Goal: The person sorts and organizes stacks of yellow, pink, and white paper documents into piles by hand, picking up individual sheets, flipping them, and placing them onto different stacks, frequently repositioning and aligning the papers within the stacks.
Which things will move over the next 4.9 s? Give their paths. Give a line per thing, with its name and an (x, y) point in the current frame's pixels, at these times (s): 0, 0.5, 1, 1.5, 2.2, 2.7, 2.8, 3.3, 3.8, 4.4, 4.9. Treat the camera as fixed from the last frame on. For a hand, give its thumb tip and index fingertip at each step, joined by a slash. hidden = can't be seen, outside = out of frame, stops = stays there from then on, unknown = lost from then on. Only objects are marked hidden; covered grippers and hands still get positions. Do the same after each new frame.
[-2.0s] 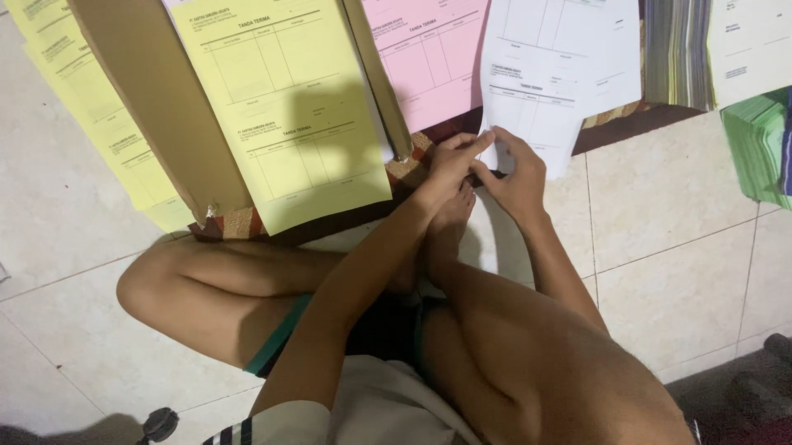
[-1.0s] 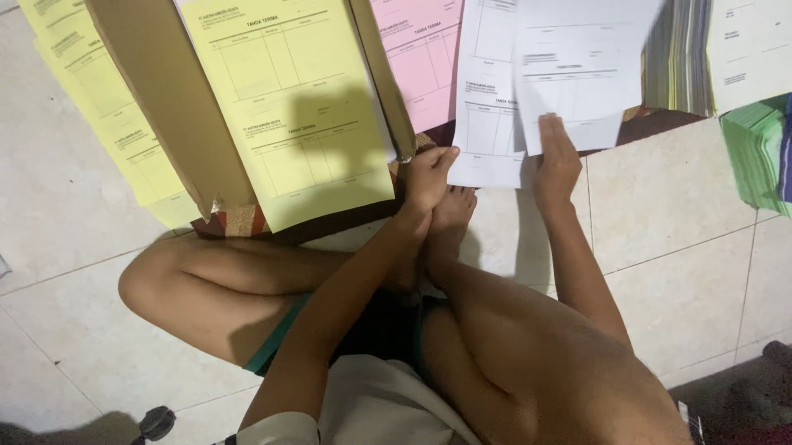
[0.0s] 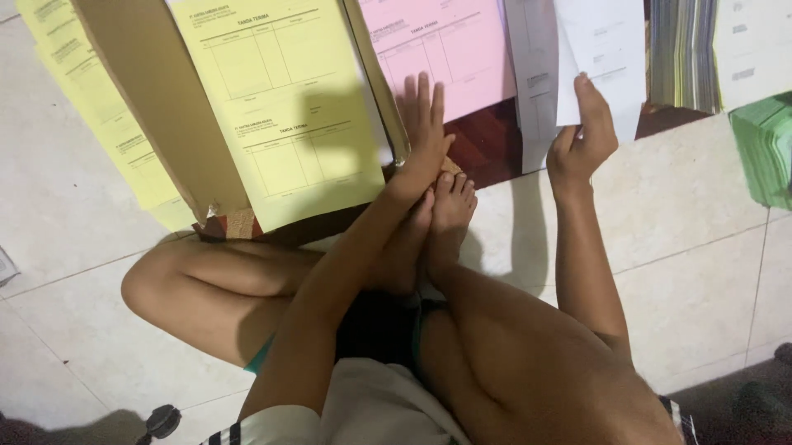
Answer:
white receipt form sheet: (599, 49) (581, 49) (580, 52) (585, 55) (579, 53) (573, 55) (570, 54) (489, 41) (429, 80) (331, 98) (303, 154)
pink receipt form sheet: (439, 40) (438, 42) (437, 42) (437, 43) (436, 39) (436, 42) (438, 43) (408, 65) (356, 150) (161, 180) hidden
yellow receipt form sheet: (283, 109) (283, 109) (283, 109) (283, 109) (283, 109) (283, 109) (283, 109) (283, 109) (283, 109) (283, 109) (258, 18)
left hand: (435, 124)/(444, 84) (431, 114)/(435, 113) (415, 111)/(437, 126) (414, 113)/(413, 110) (424, 135)/(424, 139) (436, 135)/(433, 142) (442, 129)/(439, 137) (461, 134)/(460, 139) (472, 189)/(482, 178) (306, 232)/(289, 233) (299, 220)/(303, 222)
right hand: (586, 125)/(582, 81) (570, 129)/(560, 84) (565, 130)/(550, 88) (565, 135)/(551, 91) (560, 121)/(537, 92) (552, 118)/(532, 94) (550, 114)/(536, 97) (517, 124)/(499, 114) (492, 135)/(491, 125) (311, 247)/(301, 229) (327, 260)/(294, 255)

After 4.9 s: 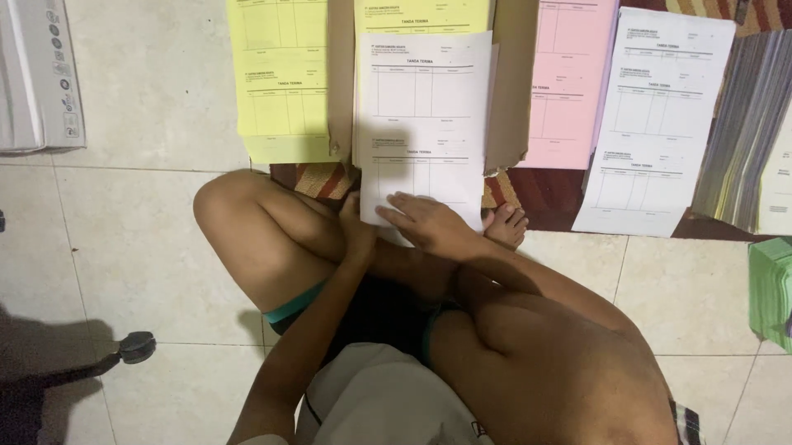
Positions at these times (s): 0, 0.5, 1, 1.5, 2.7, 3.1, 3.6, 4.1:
white receipt form sheet: (423, 130) (424, 70) (423, 67) (429, 67) (444, 63) (454, 56) (429, 70) (429, 70)
left hand: (372, 192)/(373, 196) (350, 191)/(350, 191) (377, 192)/(372, 186) (418, 169)/(384, 98) (423, 41)/(383, 7) (453, 99)/(435, 49) (359, 193)/(358, 196) (387, 153)/(344, 137)
right hand: (401, 228)/(378, 210) (418, 180)/(400, 140) (417, 164)/(423, 132) (433, 123)/(451, 96) (447, 113)/(453, 99) (450, 118)/(454, 100) (447, 157)/(460, 150) (498, 157)/(494, 160)

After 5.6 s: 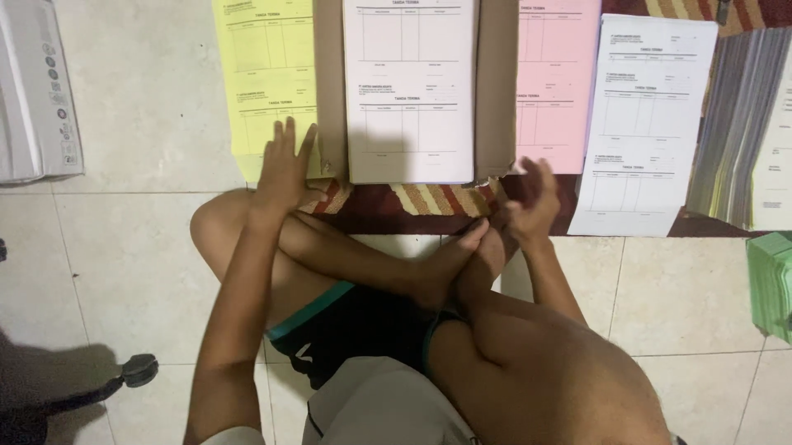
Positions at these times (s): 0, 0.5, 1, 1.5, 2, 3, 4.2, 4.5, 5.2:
white receipt form sheet: (640, 150) (640, 150) (641, 154) (642, 153) (652, 142) (660, 143) (659, 141) (658, 141) (674, 142)
pink receipt form sheet: (553, 84) (553, 84) (553, 84) (553, 84) (553, 84) (551, 104) (538, 103) (546, 101) (556, 139)
yellow receipt form sheet: (272, 91) (272, 80) (300, 70) (401, 96) (416, 105) (406, 106) stops
left hand: (327, 196)/(313, 126) (294, 159)/(289, 162) (323, 112)/(326, 106) (425, 171)/(433, 158) (497, 221)/(506, 210) (515, 149)/(523, 157) (510, 174)/(514, 158) (513, 166)/(521, 157) (537, 241)/(548, 218)
right hand: (509, 206)/(542, 162) (574, 213)/(606, 188) (591, 232)/(596, 210) (609, 237)/(606, 211) (620, 230)/(623, 199) (582, 212)/(602, 211) (596, 213)/(602, 210) (599, 220)/(604, 213) (648, 204)/(647, 193)

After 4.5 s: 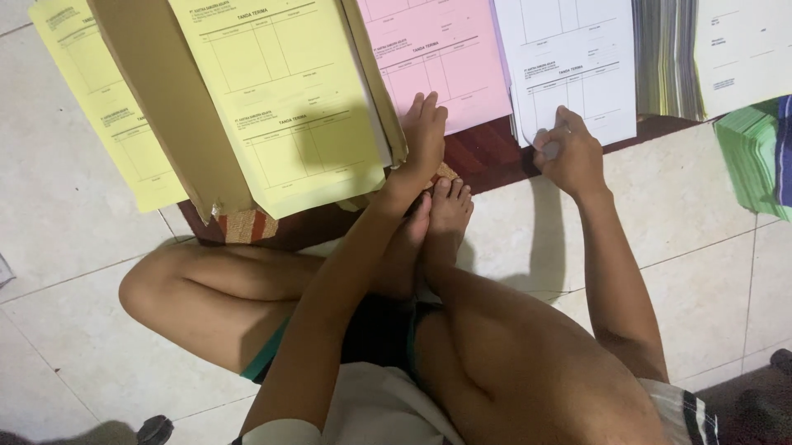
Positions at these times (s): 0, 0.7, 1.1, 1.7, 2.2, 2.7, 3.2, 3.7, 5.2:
white receipt form sheet: (570, 54) (580, 55) (495, 91) (488, 106) (509, 96) (571, 71) (551, 75) stops
white receipt form sheet: hidden hidden hidden hidden (476, 130) (461, 115) (465, 116) (457, 97) (312, 130)
pink receipt form sheet: (438, 47) (447, 96) (415, 96) (414, 102) (409, 102) (399, 88) (405, 96) (411, 96) hidden
left hand: (438, 124)/(441, 113) (477, 202)/(481, 175) (464, 155)/(466, 159) (466, 172)/(467, 172) (447, 184)/(447, 185) (416, 184)/(407, 184) (432, 177)/(435, 187) (431, 181)/(436, 182) (295, 209)/(290, 214)
right hand: (539, 157)/(542, 148) (576, 131)/(572, 119) (474, 183)/(472, 174) (464, 185)/(472, 182) (557, 145)/(558, 141) (498, 152)/(498, 149) (457, 209)/(456, 169) (446, 201)/(438, 174) (338, 224)/(293, 212)

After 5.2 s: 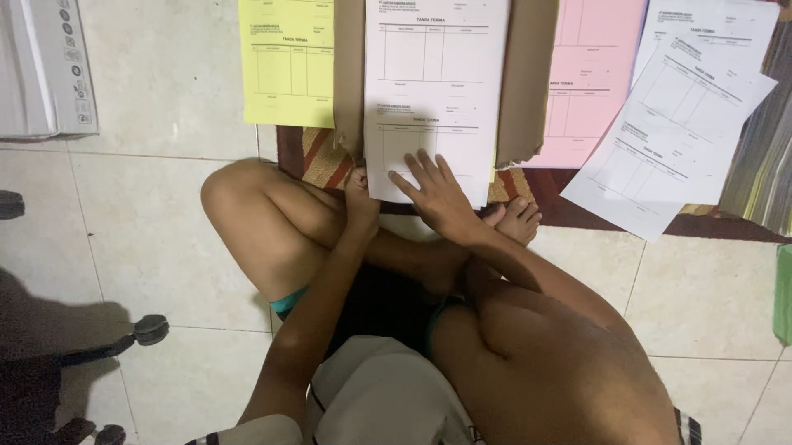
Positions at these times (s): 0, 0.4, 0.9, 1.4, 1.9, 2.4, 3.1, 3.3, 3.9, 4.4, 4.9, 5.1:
white receipt form sheet: (668, 136) (668, 136) (668, 136) (668, 136) (668, 136) (668, 136) (684, 127) (680, 123) (695, 80) (630, 36) stops
white receipt form sheet: (433, 105) (432, 103) (432, 100) (434, 64) (431, 57) (438, 61) stops
left hand: (386, 170)/(377, 173) (380, 172)/(383, 174) (369, 185)/(369, 195) (353, 183)/(350, 178) (384, 167)/(357, 146) (382, 160)/(374, 152) (329, 129)/(333, 95) (321, 129)/(325, 103) (331, 73)/(304, 26) (301, 101)/(331, 54) (327, 84)/(303, 39) (346, 107)/(323, 60)
right hand: (418, 198)/(391, 170) (421, 190)/(398, 161) (421, 191)/(400, 162) (387, 167)/(368, 130) (393, 165)/(391, 148) (473, 177)/(505, 144) (612, 212)/(628, 176) (636, 213)/(638, 179) (652, 167)/(664, 134) (566, 116)/(572, 69) stops

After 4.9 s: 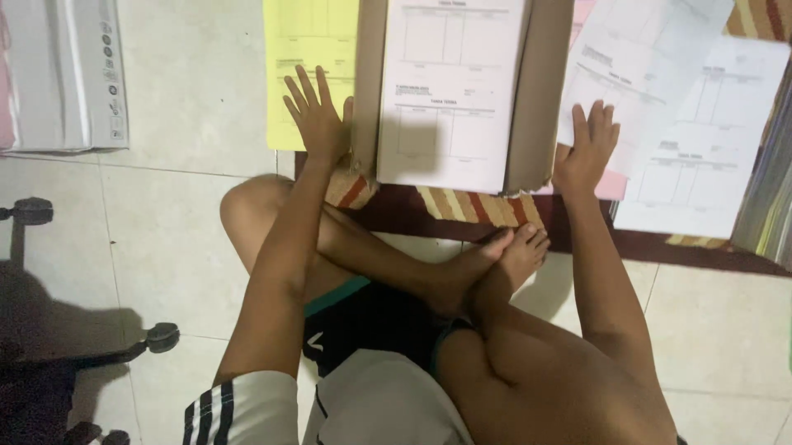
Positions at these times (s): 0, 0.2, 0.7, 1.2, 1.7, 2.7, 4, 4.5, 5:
white receipt form sheet: (637, 68) (631, 70) (637, 66) (634, 67) (636, 66) (636, 68) (638, 101) (599, 117) (600, 116)
yellow receipt form sheet: (309, 62) (309, 62) (309, 62) (309, 62) (300, 66) (304, 64) (407, 106) (439, 113) (439, 111)
left hand: (337, 108)/(317, 65) (355, 129)/(334, 85) (347, 165)/(338, 129) (345, 166)/(342, 115) (345, 158)/(347, 139) (341, 151)/(340, 135) (467, 182)/(483, 171) (477, 211)/(474, 202) (472, 242)/(478, 234)
right hand: (568, 142)/(574, 105) (566, 143)/(572, 105) (565, 133)/(570, 106) (567, 135)/(570, 106) (566, 135)/(569, 106) (567, 131)/(570, 106) (549, 147)/(569, 128) (536, 200)/(549, 178) (566, 184)/(564, 179)

